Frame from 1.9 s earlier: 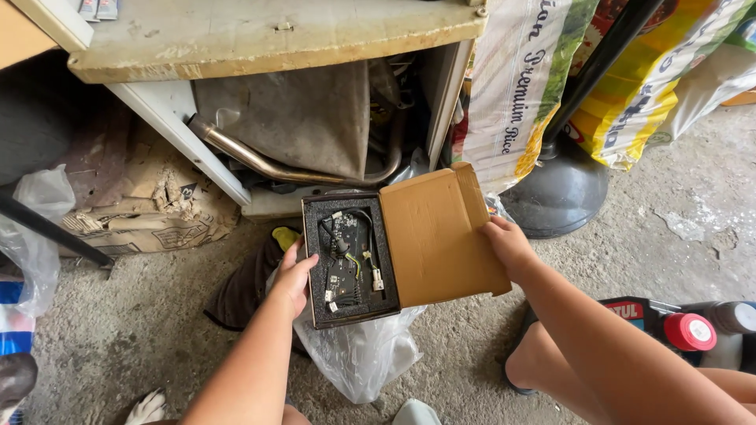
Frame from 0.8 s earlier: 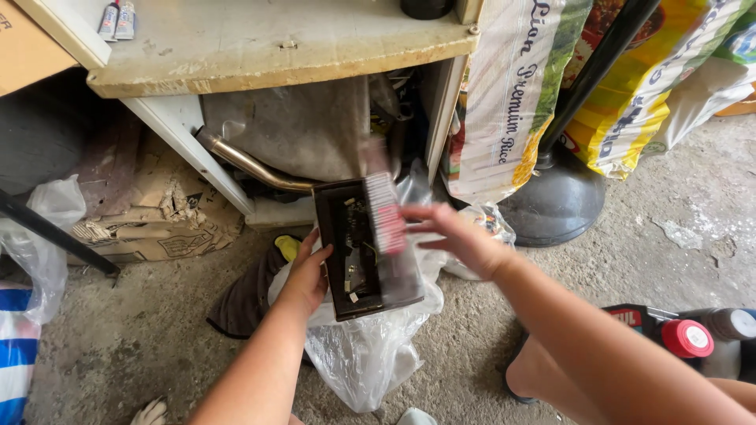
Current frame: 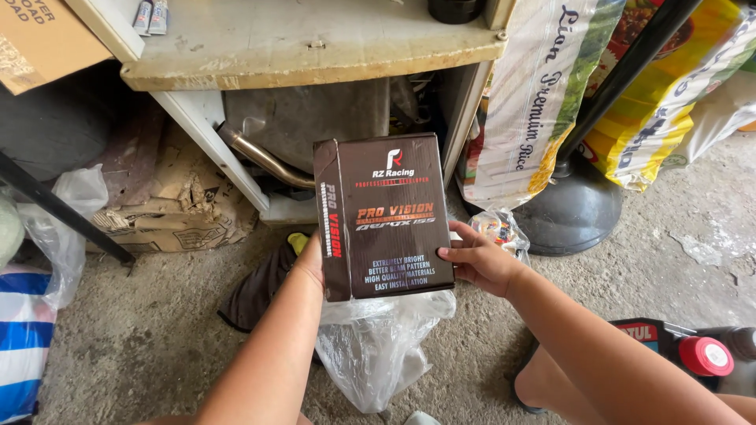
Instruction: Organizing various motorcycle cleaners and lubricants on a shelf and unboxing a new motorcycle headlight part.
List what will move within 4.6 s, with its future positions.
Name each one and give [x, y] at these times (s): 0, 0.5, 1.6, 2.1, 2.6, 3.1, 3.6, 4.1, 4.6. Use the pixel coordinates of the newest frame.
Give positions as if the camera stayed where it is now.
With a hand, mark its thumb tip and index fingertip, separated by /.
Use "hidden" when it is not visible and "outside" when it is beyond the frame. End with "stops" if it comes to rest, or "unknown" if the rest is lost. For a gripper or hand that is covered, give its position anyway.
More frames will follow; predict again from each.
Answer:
brown Pro Vision cardboard box: [384, 217] [387, 209] [385, 218] [380, 241] [389, 244] [418, 250] [417, 284] [435, 285] [441, 261]
left hand: [337, 210]/[362, 217] [354, 209]/[351, 197] [351, 217]/[351, 207] [354, 235]/[353, 226] [372, 239]/[365, 220] [409, 289]/[416, 262] [402, 313]/[367, 277] [423, 350]/[409, 300] [387, 256]/[371, 229]
right hand: [443, 249]/[435, 229] [444, 238]/[435, 219] [442, 218]/[428, 210] [464, 202]/[454, 189] [457, 191]/[452, 177] [441, 242]/[436, 222] [461, 229]/[455, 220] [499, 243]/[497, 234] [473, 225]/[490, 194]

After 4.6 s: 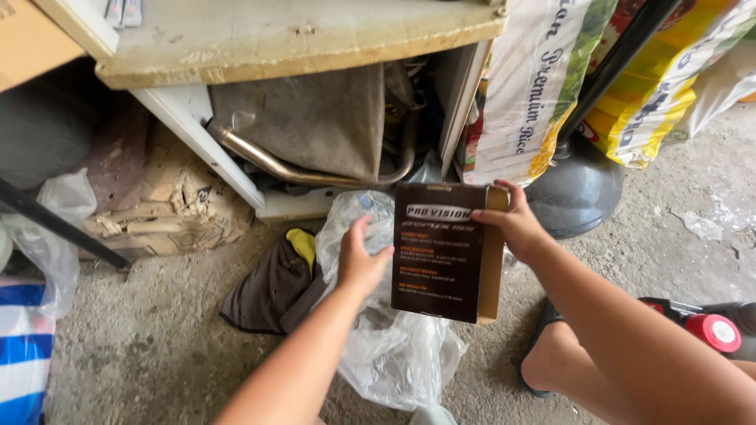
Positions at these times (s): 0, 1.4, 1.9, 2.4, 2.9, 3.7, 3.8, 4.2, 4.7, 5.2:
brown Pro Vision cardboard box: [444, 251] [449, 204] [415, 175] [364, 161] [367, 161] [366, 166] [365, 167] [369, 166] [373, 154] [424, 155]
left hand: [388, 249]/[370, 221] [390, 203]/[397, 189] [356, 185]/[363, 174] [310, 178]/[314, 168] [312, 179]/[315, 168] [311, 180]/[314, 172] [312, 182]/[314, 175] [315, 180]/[318, 171] [320, 172]/[326, 166] [371, 161]/[373, 156]
right hand: [477, 214]/[494, 181] [534, 124]/[522, 115] [481, 159]/[461, 151] [426, 237]/[428, 204] [435, 230]/[436, 219] [432, 230]/[436, 225] [432, 231]/[435, 224] [435, 231]/[436, 223] [463, 177]/[467, 165] [490, 157]/[486, 142]

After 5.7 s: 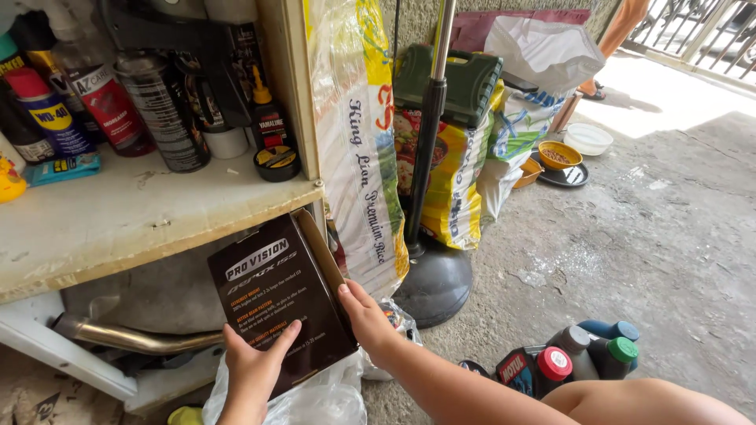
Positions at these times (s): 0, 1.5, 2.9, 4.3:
brown Pro Vision cardboard box: [283, 301] [262, 335] [288, 326] [291, 324]
black headlight circuit board with wires: hidden [246, 347] [295, 323] [276, 331]
left hand: [300, 319]/[255, 315] [208, 378]/[198, 361] [236, 368]/[229, 351] [233, 371]/[234, 347]
right hand: [338, 291]/[328, 282] [356, 286]/[341, 253] [291, 313]/[289, 309] [278, 332]/[282, 322]

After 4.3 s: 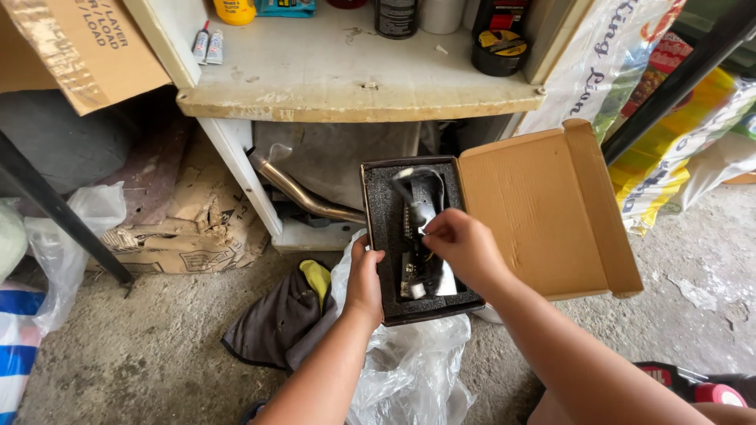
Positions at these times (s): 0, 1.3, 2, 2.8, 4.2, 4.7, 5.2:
brown Pro Vision cardboard box: [439, 236] [466, 259] [469, 292] [462, 267] [464, 236] [470, 241] [449, 230]
black headlight circuit board with wires: [425, 236] [444, 266] [445, 290] [436, 265] [435, 235] [438, 242] [461, 175]
left hand: [379, 254]/[380, 233] [400, 256]/[405, 239] [409, 261]/[419, 248] [390, 252]/[402, 233] [417, 245]/[399, 224] [420, 245]/[405, 225] [393, 234]/[385, 227]
right hand: [427, 238]/[432, 231] [443, 259]/[420, 243] [441, 278]/[442, 278] [418, 258]/[416, 259] [439, 234]/[450, 223] [425, 216]/[442, 200] [455, 163]/[462, 151]

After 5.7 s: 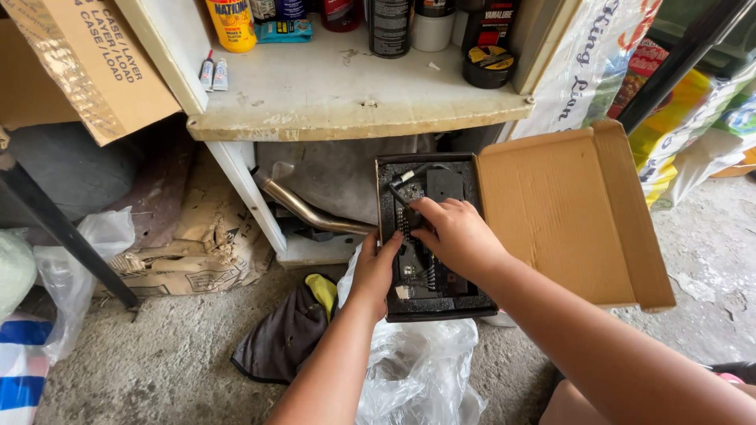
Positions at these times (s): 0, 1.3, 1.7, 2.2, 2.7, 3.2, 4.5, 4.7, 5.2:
brown Pro Vision cardboard box: [458, 233] [449, 224] [451, 224] [446, 221] [449, 220] [441, 221] [438, 219] stops
black headlight circuit board with wires: [432, 230] [423, 231] [424, 231] [418, 229] [422, 228] [415, 231] [413, 224] [413, 226] [412, 232]
left hand: [396, 233]/[395, 228] [408, 246]/[384, 226] [405, 248]/[387, 225] [394, 242]/[381, 222] [397, 241]/[388, 222] [390, 244]/[380, 224] [378, 218]/[377, 222] [380, 222]/[378, 225] [372, 222]/[374, 224]
right hand: [416, 237]/[414, 210] [433, 232]/[446, 206] [420, 228]/[413, 208] [426, 255]/[414, 207] [429, 250]/[419, 204] [444, 253]/[435, 235] [397, 283]/[399, 269] [397, 288]/[399, 272] [445, 187]/[431, 173]

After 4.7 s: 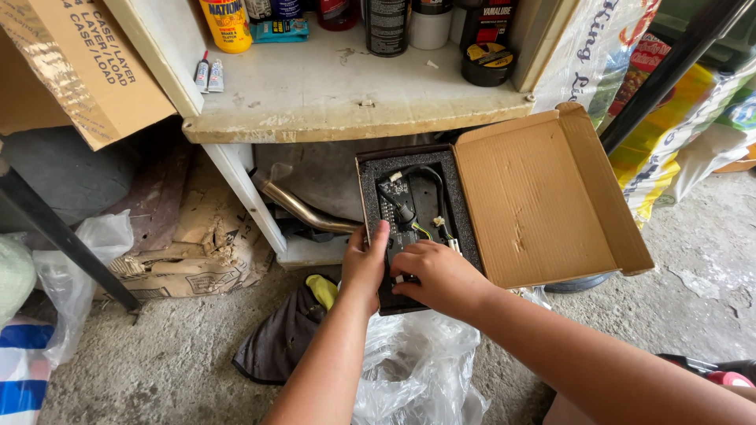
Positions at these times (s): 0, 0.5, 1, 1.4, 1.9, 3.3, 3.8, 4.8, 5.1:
brown Pro Vision cardboard box: [442, 223] [438, 224] [425, 233] [435, 271] [401, 247] [422, 262] [424, 263] [449, 234] [439, 261]
black headlight circuit board with wires: [416, 228] [415, 233] [395, 242] [427, 273] hidden hidden hidden hidden hidden
clear plastic bag: [419, 366] [419, 366] [419, 366] [419, 366] [419, 366] [419, 366] [419, 366] [419, 366] [402, 366]
left hand: [382, 223]/[380, 226] [374, 223]/[376, 225] [348, 232]/[350, 234] [389, 263]/[398, 260] [373, 254]/[397, 244] [379, 239]/[338, 211] [373, 241]/[343, 221] [360, 236]/[337, 227] [351, 404]/[360, 388]
right hand: [400, 291]/[402, 274] [448, 188]/[433, 174] [555, 181]/[538, 178] [446, 259]/[453, 213] [479, 252]/[476, 239] [497, 230]/[491, 204] [495, 229]/[492, 207] [486, 206]/[478, 182] [483, 275]/[458, 267]

